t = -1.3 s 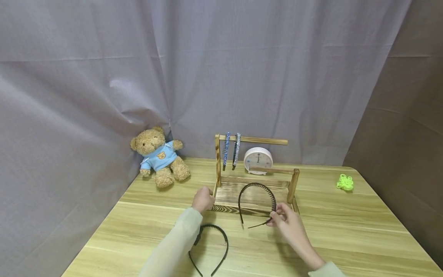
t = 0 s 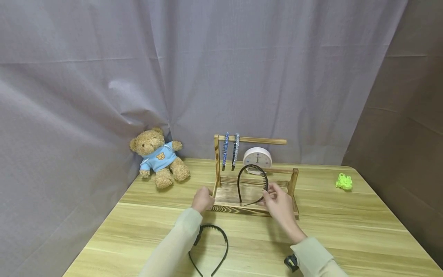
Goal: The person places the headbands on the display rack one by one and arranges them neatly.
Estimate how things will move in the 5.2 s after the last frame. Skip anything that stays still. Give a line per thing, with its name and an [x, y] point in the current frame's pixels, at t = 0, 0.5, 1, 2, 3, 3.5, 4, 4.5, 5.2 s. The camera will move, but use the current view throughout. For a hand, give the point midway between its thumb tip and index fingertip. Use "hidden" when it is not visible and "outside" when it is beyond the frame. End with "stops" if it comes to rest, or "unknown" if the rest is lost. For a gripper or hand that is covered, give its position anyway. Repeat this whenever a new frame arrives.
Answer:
black toothed headband: [253, 185] [254, 181] [259, 180] [268, 179] [280, 182] [286, 182] stops
right hand: [270, 189] [270, 186] [274, 185] [279, 187] [288, 191] [292, 190] [296, 189] [297, 193] [279, 203]

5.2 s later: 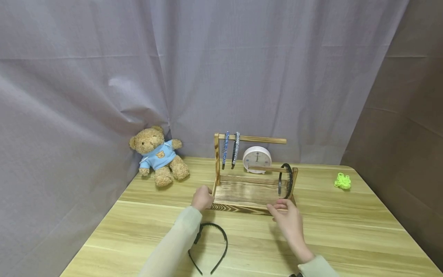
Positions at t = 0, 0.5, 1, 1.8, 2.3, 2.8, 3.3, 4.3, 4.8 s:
black toothed headband: [208, 245] [208, 245] [208, 245] [210, 247] [212, 247] [216, 245] [223, 236] [242, 201] [249, 195]
right hand: [279, 202] [263, 212] [240, 232] [235, 239] [235, 237] [237, 236] [245, 230] [261, 207] [265, 203]

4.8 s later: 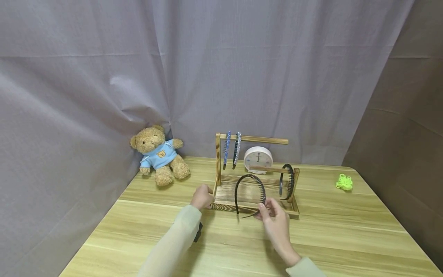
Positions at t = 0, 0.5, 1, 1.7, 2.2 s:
black toothed headband: [250, 195] [252, 189] [252, 182] [263, 182] [274, 182]
right hand: [266, 203] [267, 198] [266, 191] [274, 191] [284, 191]

